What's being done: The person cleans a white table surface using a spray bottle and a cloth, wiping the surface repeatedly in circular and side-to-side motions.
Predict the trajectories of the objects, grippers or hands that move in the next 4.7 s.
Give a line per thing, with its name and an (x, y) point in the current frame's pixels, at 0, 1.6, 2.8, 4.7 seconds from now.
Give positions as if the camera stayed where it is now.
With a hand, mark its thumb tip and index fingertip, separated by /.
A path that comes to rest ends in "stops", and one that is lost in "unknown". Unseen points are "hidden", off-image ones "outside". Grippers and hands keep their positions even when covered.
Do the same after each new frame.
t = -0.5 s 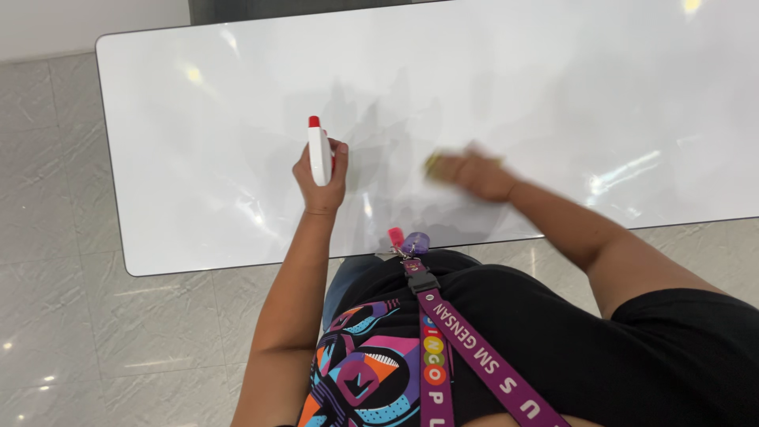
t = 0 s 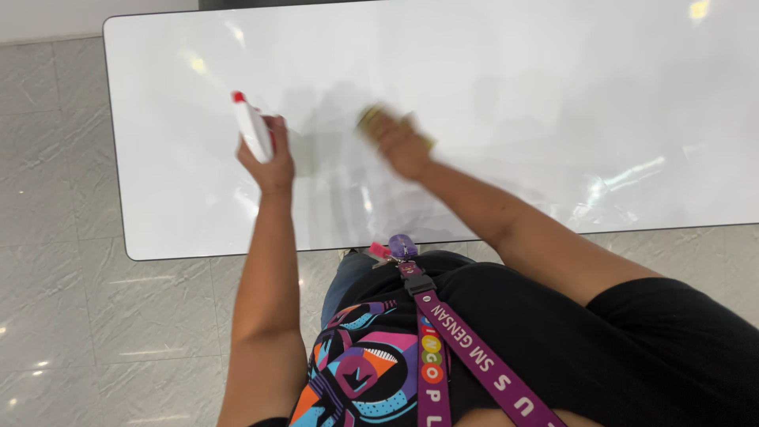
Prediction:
white spray bottle with red nozzle: (266, 138) (271, 127) (246, 133) (221, 117)
yellow-green cloth: (387, 128) (489, 112) (459, 119) (404, 111)
left hand: (280, 118)/(269, 116) (283, 108)/(271, 102) (257, 113)/(239, 104) (228, 96)/(211, 89)
right hand: (389, 139)/(382, 118) (474, 115)/(483, 87) (455, 133)/(448, 109) (399, 122)/(396, 95)

